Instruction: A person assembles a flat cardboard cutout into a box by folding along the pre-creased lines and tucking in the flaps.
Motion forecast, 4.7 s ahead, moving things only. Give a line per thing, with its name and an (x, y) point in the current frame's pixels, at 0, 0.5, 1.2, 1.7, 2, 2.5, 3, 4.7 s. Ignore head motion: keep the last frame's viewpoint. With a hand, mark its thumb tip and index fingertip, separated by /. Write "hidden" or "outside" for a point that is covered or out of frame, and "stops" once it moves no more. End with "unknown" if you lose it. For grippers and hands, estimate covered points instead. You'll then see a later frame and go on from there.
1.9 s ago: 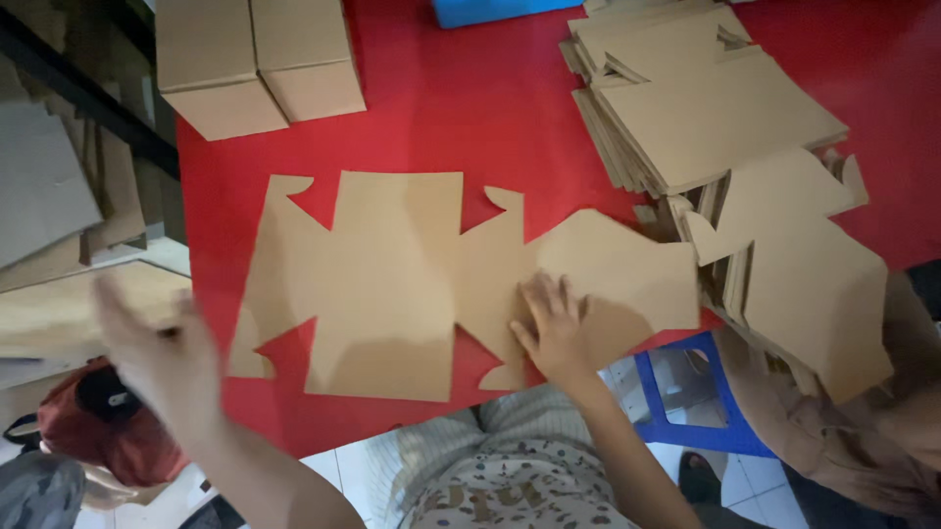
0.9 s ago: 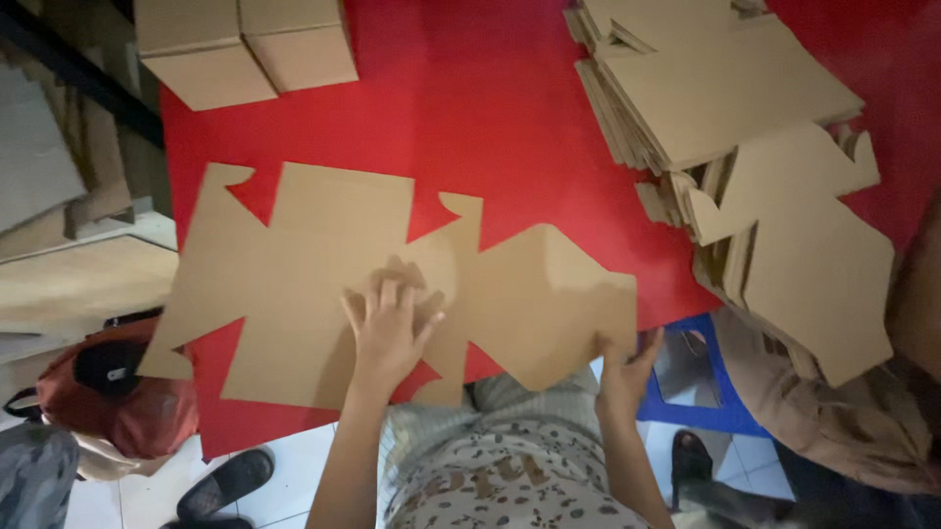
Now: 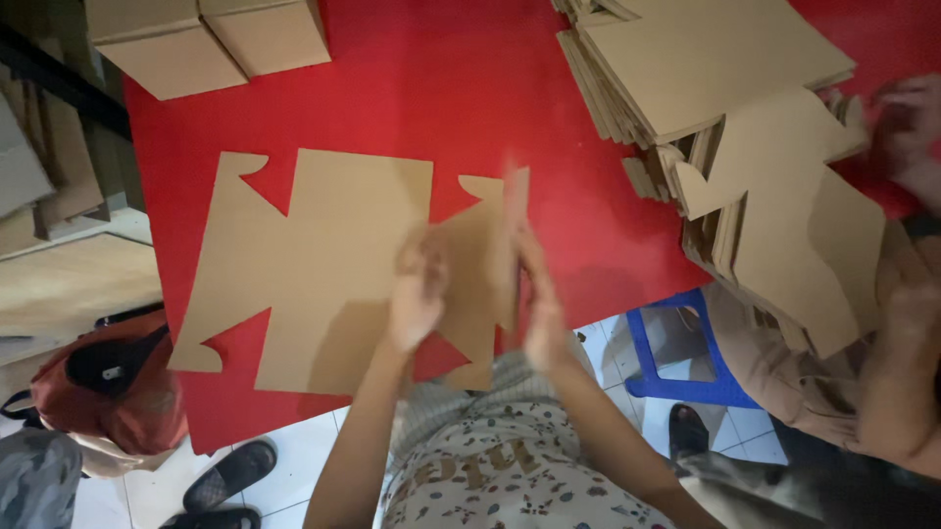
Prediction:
brown cardboard box cutout: (397, 276) (379, 275) (372, 281) (362, 307) (373, 303) (429, 274) (448, 263) (423, 270)
left hand: (444, 282)/(443, 256) (302, 254)/(349, 246) (442, 282)/(430, 242) (455, 296)/(439, 253) (408, 288)/(386, 252) (448, 327)/(415, 284) (492, 341)/(478, 293) (500, 298)/(492, 251)
right hand: (557, 307)/(539, 242) (395, 321)/(441, 241) (472, 277)/(493, 236) (435, 260)/(449, 206) (458, 278)/(464, 231) (567, 289)/(571, 265) (612, 258)/(606, 253) (693, 159)/(639, 155)

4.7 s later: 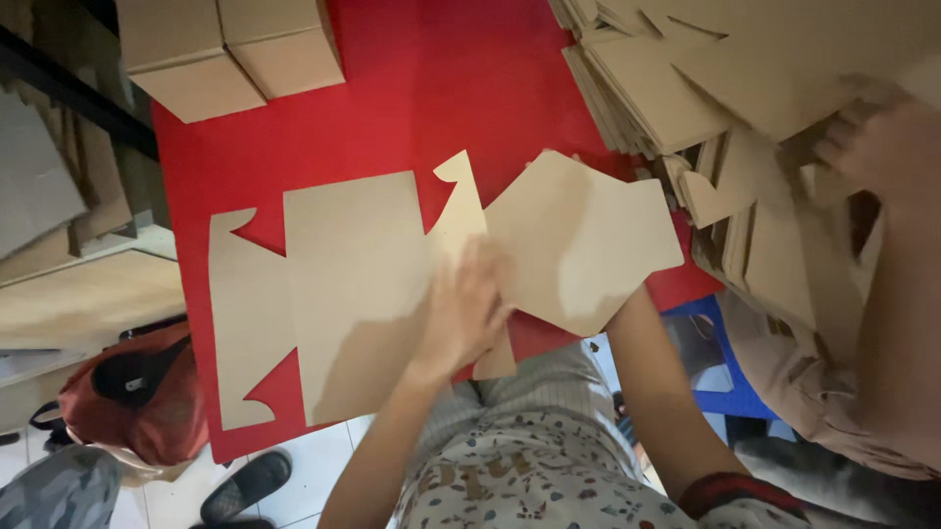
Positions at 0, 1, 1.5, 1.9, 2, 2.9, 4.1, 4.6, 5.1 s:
brown cardboard box cutout: (438, 279) (384, 286) (386, 284) (379, 287) (374, 293) (390, 284) (451, 263) (519, 261) (566, 235)
left hand: (514, 307)/(506, 260) (558, 277)/(558, 245) (539, 264)/(534, 246) (458, 281)/(451, 251) (458, 292)/(449, 259) (510, 282)/(502, 253) (461, 260)/(432, 211) (364, 343)/(301, 313) (368, 299)/(363, 271)
right hand: (705, 169)/(651, 165) (578, 208)/(560, 193) (555, 228)/(570, 188) (577, 224)/(608, 183) (588, 229)/(618, 195) (449, 289)/(471, 224) (436, 282)/(466, 267) (627, 253)/(647, 267) (478, 287)/(473, 254)

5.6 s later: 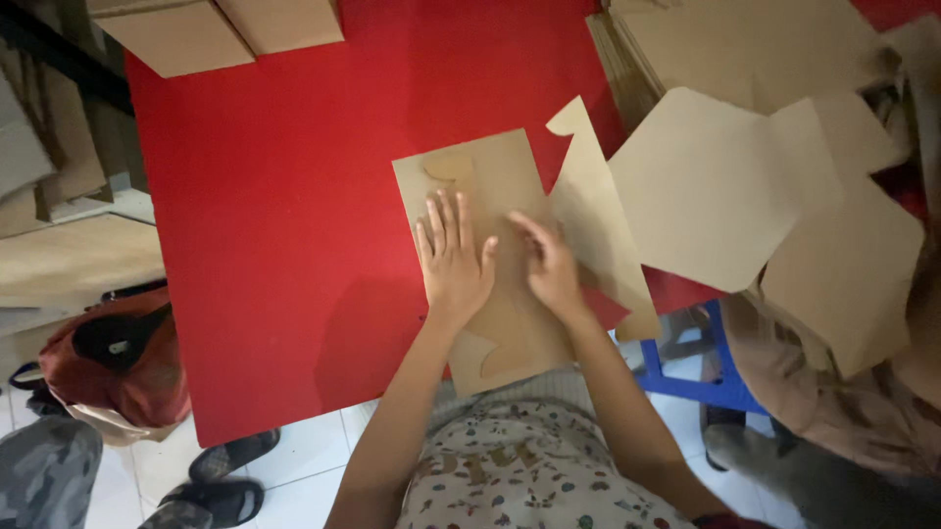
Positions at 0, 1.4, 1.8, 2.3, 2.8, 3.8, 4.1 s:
brown cardboard box cutout: (573, 235) (387, 275) (394, 284) (389, 274) (387, 274) (394, 258) (394, 257)
left hand: (497, 248)/(463, 207) (504, 371)/(503, 303) (511, 345)/(503, 312) (507, 316)/(508, 284) (529, 289)/(530, 252) (529, 293)/(518, 230) (528, 281)/(516, 238)
right hand: (528, 263)/(508, 228) (522, 380)/(510, 301) (557, 335)/(531, 316) (526, 306)/(556, 277) (533, 275)/(544, 233) (515, 303)/(518, 236) (521, 303)/(536, 231)

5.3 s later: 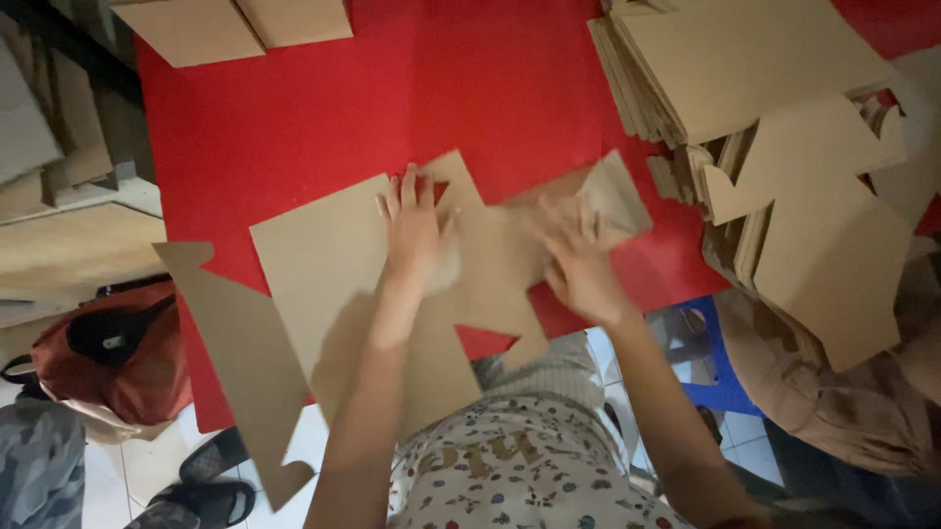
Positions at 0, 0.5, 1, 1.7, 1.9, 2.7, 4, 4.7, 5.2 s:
brown cardboard box cutout: (441, 276) (435, 277) (442, 284) (443, 278) (441, 247) stops
left hand: (460, 222)/(434, 184) (463, 222)/(437, 158) (471, 222)/(437, 156) (454, 230)/(449, 212) (483, 304)/(464, 283) (471, 285)/(465, 236) (458, 225)/(475, 215) (457, 248)/(476, 218) (432, 281)/(434, 240)
right hand: (554, 270)/(532, 224) (528, 362)/(506, 327) (522, 339)/(516, 325) (501, 281)/(522, 286) (507, 259)/(525, 267) (466, 249)/(463, 208) (514, 227)/(532, 183) (547, 229)/(535, 223) (481, 214)/(501, 175)

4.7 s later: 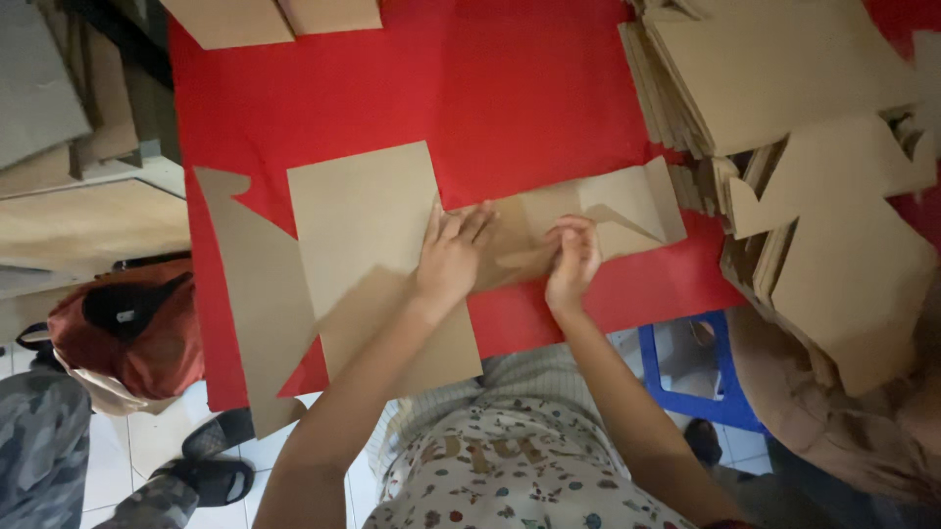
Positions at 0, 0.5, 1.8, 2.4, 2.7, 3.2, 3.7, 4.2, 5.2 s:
brown cardboard box cutout: (456, 253) (456, 249) (462, 234) (459, 227) (463, 226) (479, 251) (483, 251) (487, 258) (480, 264)
left hand: (475, 248)/(496, 219) (450, 280)/(455, 239) (422, 284)/(431, 249) (421, 256)/(415, 209) (427, 255)/(415, 222) (442, 275)/(435, 243) (447, 275)/(419, 230) (451, 275)/(426, 240) (358, 268)/(342, 250)
right hand: (567, 234)/(556, 228) (502, 215)/(523, 178) (444, 272)/(472, 276) (425, 260)/(423, 251) (394, 185)/(386, 139) (411, 200)/(416, 148) (435, 172)/(450, 106) (457, 114)/(440, 150) (401, 270)/(372, 221)

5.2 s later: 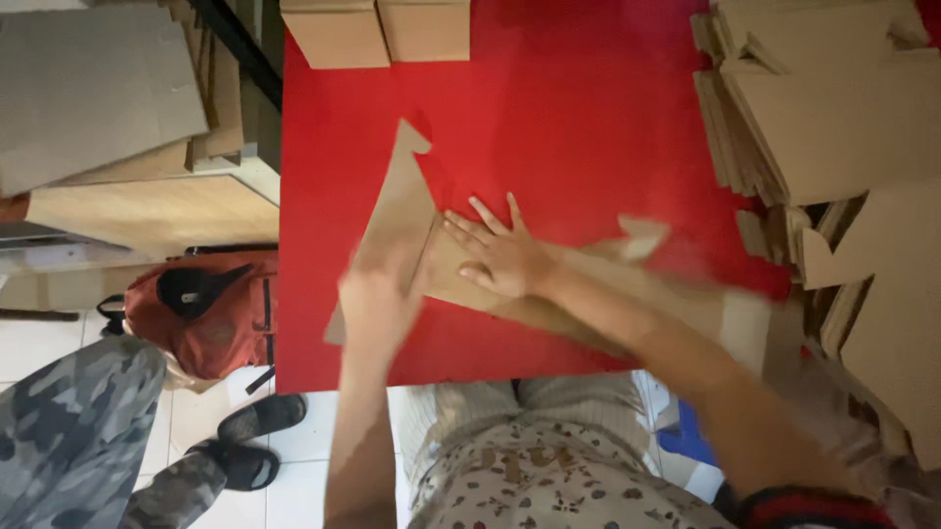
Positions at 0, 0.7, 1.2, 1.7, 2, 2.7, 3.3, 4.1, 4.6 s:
brown cardboard box cutout: (544, 287) (472, 255) (525, 187) (522, 177) (514, 166) (510, 175) (519, 170) (504, 160) (517, 176)
left hand: (434, 277)/(420, 259) (284, 334)/(247, 301) (407, 293)/(356, 267) (412, 312)/(427, 297) (436, 313)/(387, 285) (365, 269)/(299, 257) (385, 319)/(412, 287) (434, 293)/(412, 250) (501, 381)/(446, 315)
right hand: (465, 283)/(445, 235) (498, 390)/(471, 334) (494, 355)/(476, 322) (449, 318)/(460, 307) (439, 309)/(436, 278) (430, 306)/(411, 275) (431, 312)/(420, 261) (440, 328)/(423, 253) (526, 411)/(537, 306)

